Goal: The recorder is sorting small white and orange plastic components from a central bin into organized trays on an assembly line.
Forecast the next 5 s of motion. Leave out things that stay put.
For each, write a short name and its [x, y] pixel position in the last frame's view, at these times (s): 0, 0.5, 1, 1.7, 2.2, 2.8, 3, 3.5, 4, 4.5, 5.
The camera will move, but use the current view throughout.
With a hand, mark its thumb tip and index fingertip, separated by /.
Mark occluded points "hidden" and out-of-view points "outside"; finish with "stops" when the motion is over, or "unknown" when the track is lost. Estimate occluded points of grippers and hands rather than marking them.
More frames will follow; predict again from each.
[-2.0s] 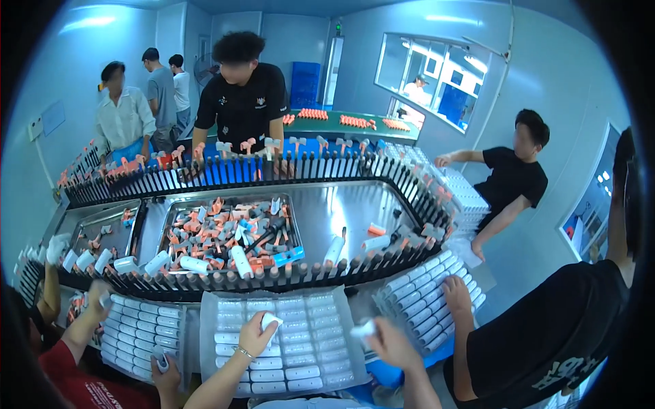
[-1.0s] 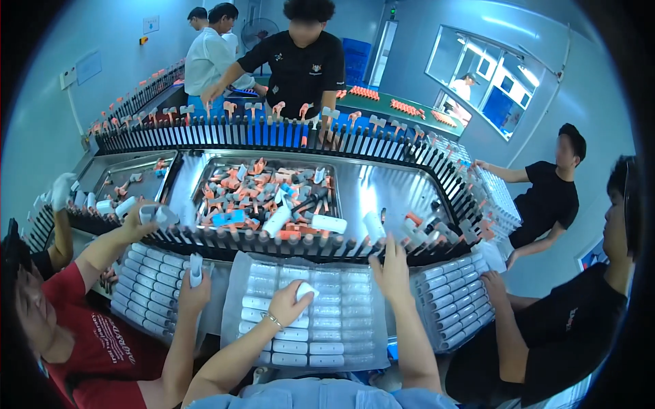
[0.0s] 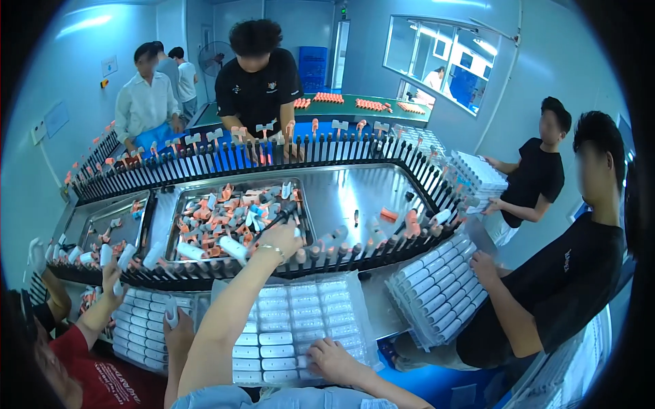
white plastic shell: [296, 234] [231, 246] [231, 246] hidden hidden hidden hidden hidden hidden hidden hidden
white plastic shell: [305, 361] [376, 225] [327, 235] [299, 238] [299, 238] [299, 238] hidden hidden hidden hidden hidden
white plastic shell: [275, 338] [275, 338] [281, 336] [329, 248] [301, 228] [233, 246] [212, 249] [212, 249] hidden hidden hidden
white plastic shell: [314, 372] [314, 372] [314, 372] [310, 371] [354, 260] [276, 235] [259, 243] [259, 243] [259, 243] hidden hidden
white plastic shell: hidden hidden hidden hidden hidden [243, 326] [242, 327] [253, 323] [265, 316] [256, 307] [365, 254]
white plastic shell: hidden hidden hidden hidden hidden [277, 350] [273, 351] [276, 349] [350, 225] [297, 239] [297, 239]
left hand: [299, 239]/[292, 228] [261, 275]/[253, 258] [282, 336]/[280, 331] [336, 251]/[323, 243] [310, 233]/[296, 230] [246, 266]/[228, 248] [238, 324]/[234, 314] [252, 330]/[246, 317] [270, 319]/[258, 306] [260, 302]/[257, 296] [368, 257]/[358, 244]
right hand: [313, 363]/[310, 350] [376, 229]/[381, 215] [324, 264]/[331, 234] [319, 377]/[314, 365] [359, 274]/[352, 254] [285, 268]/[279, 242] [277, 346]/[278, 338] [284, 351]/[283, 336] [348, 228]/[357, 217] [284, 357]/[281, 348] [275, 363]/[275, 350]

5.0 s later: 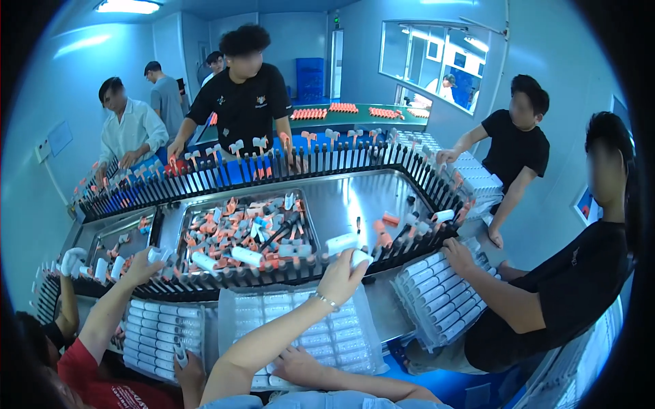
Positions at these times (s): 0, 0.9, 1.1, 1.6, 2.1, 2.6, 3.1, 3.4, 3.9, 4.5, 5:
white plastic shell: [360, 260] [302, 240] [281, 239] [219, 257] [219, 257] [219, 257] hidden hidden hidden hidden hidden
white plastic shell: [278, 366] [343, 236] [319, 230] [268, 251] [268, 251] [268, 251] hidden hidden hidden hidden hidden
white plastic shell: hidden hidden hidden [245, 347] [257, 332] [257, 326] [219, 315] [229, 322] [304, 277] [315, 238] [212, 261]
white plastic shell: [285, 382] [285, 382] [285, 382] [285, 382] [283, 369] [352, 232] [264, 244] [264, 244] [264, 244] [264, 244] hidden
white plastic shell: hidden hidden hidden hidden hidden hidden [246, 356] [242, 357] [294, 336] [324, 326] [397, 217]
left hand: [364, 263]/[355, 250] [308, 243]/[295, 241] [288, 243]/[274, 238] [246, 352]/[243, 342] [257, 334]/[250, 326] [267, 328]/[258, 317] [205, 308]/[219, 308] [220, 313]/[227, 314] [313, 284]/[308, 262] [319, 242]/[306, 238] [252, 312]/[247, 300]
right hand: [276, 369]/[276, 357] [343, 225]/[352, 230] [314, 232]/[326, 228] [276, 369]/[282, 364] [292, 372]/[291, 356] [360, 231]/[369, 223] [282, 288]/[280, 271] [247, 362]/[252, 356] [299, 334]/[298, 328] [324, 330]/[325, 318] [389, 219]/[399, 209]

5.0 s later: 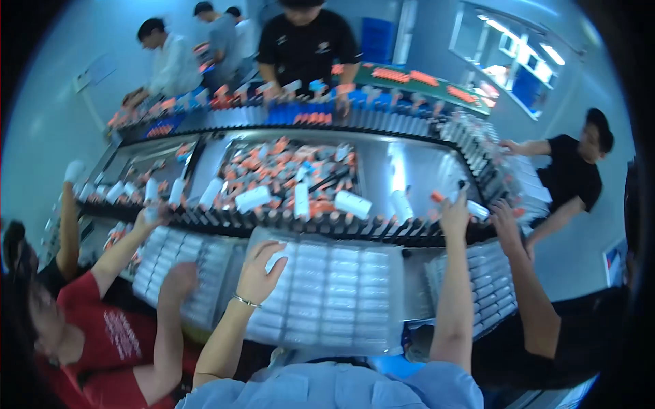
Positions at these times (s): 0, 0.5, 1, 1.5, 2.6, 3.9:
clear plastic tray: [325, 294] [325, 294] [325, 294] [325, 294] [325, 294] [339, 287]
white plastic shell: [453, 199] [398, 192] [345, 200] [345, 200] hidden hidden
white plastic shell: [275, 262] [271, 321] [267, 314] [277, 267] [323, 194] hidden
white plastic shell: hidden [270, 335] [267, 328] [264, 321] [418, 191] [382, 198]
left hand: [283, 262]/[282, 248] [264, 328]/[265, 318] [264, 320]/[264, 305] [284, 272]/[280, 257] [327, 200]/[314, 194] [245, 295]/[245, 291]
right hand: [445, 198]/[457, 192] [397, 195]/[404, 180] [338, 233]/[342, 216] [268, 334]/[267, 328] [410, 196]/[424, 189] [415, 311]/[416, 303]

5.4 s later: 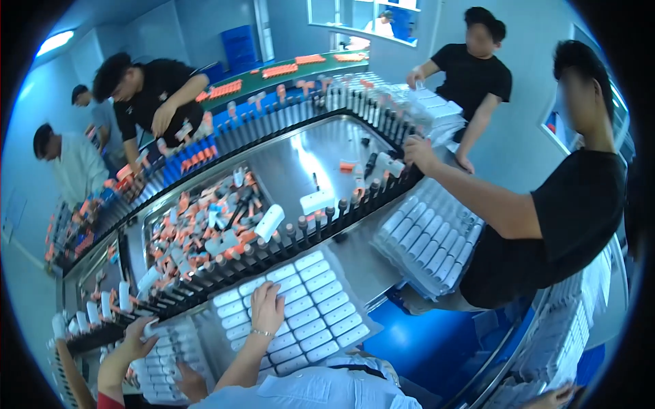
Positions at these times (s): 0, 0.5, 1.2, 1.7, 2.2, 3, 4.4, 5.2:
white plastic shell: [281, 274] [262, 283] [268, 276] [231, 294] [285, 213] [251, 215] hidden hidden
white plastic shell: hidden [311, 264] [272, 229] [219, 246] [219, 246] [219, 246] hidden hidden
white plastic shell: hidden hidden hidden hidden [300, 277] [301, 264] [238, 238] [238, 238]
white plastic shell: hidden hidden hidden hidden hidden [250, 286] [283, 261] [266, 216]
white plastic shell: hidden hidden hidden hidden hidden hidden [311, 283] [312, 253]
left hand: [284, 299]/[280, 287] [287, 277]/[285, 269] [269, 278]/[262, 268] [234, 291]/[235, 288] [292, 221]/[282, 204] [260, 222]/[249, 217] [289, 270]/[279, 249] [270, 220]/[256, 218]
right hand: [566, 380]/[569, 383] [314, 268]/[313, 262] [286, 238]/[280, 221] [249, 263]/[241, 247] [301, 278]/[301, 272] [309, 261]/[312, 254] [310, 288]/[308, 280] [314, 248]/[317, 242]

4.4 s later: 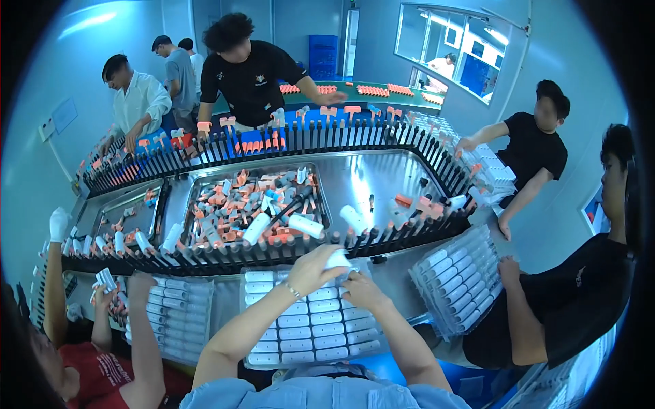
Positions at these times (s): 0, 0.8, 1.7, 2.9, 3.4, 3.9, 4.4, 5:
white plastic shell: [338, 262] [326, 216] [225, 235] hidden hidden hidden hidden hidden
white plastic shell: [346, 291] [365, 263] [262, 219] [242, 232] hidden hidden hidden hidden
white plastic shell: hidden hidden [291, 284] [295, 212] [242, 230] hidden hidden hidden
white plastic shell: hidden hidden hidden [356, 265] [380, 201] [332, 222] [332, 222] hidden
white plastic shell: hidden hidden hidden [335, 311] [336, 307] [338, 303] [327, 273] [317, 286]
white plastic shell: hidden hidden hidden hidden hidden [359, 311] [354, 297] [393, 203]
left hand: [343, 270]/[340, 249] [333, 221]/[319, 214] [296, 288]/[296, 281] [306, 216]/[290, 211] [345, 314]/[348, 293] [344, 308]/[333, 294] [332, 267]/[332, 261] [325, 283]/[319, 277]
right hand: [345, 296]/[344, 288] [369, 258]/[371, 254] [258, 230]/[267, 216] [366, 263]/[369, 254] [378, 202]/[387, 195] [351, 282]/[353, 269] [356, 297]/[356, 286] [392, 204]/[399, 200]

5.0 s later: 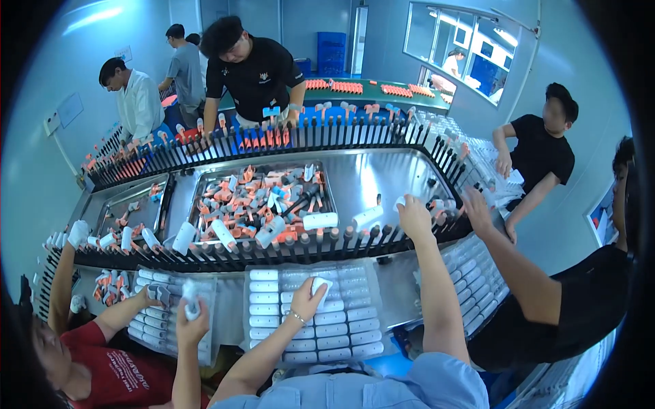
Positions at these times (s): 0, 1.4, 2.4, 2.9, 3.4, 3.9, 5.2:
white plastic shell: [319, 288] [323, 217] [255, 227] hidden hidden hidden hidden
white plastic shell: [401, 204] [269, 227] hidden hidden hidden hidden hidden
white plastic shell: [361, 313] [357, 313] [357, 200] [303, 220] [303, 220] hidden hidden
white plastic shell: hidden [331, 303] [326, 303] [333, 302] [343, 217] [299, 211] hidden
white plastic shell: hidden hidden [357, 323] [357, 323] [357, 323] [360, 323] [324, 223]
left hand: [327, 286]/[321, 279] [327, 224]/[321, 208] [325, 306]/[328, 298] [334, 309]/[330, 301] [349, 226]/[340, 212] [310, 217]/[291, 207] [341, 314]/[334, 306]
right hand: [400, 206]/[408, 202] [359, 317]/[360, 308] [347, 218]/[361, 199] [358, 321]/[358, 315] [359, 327]/[358, 317] [361, 326]/[360, 317] [332, 247]/[332, 222]

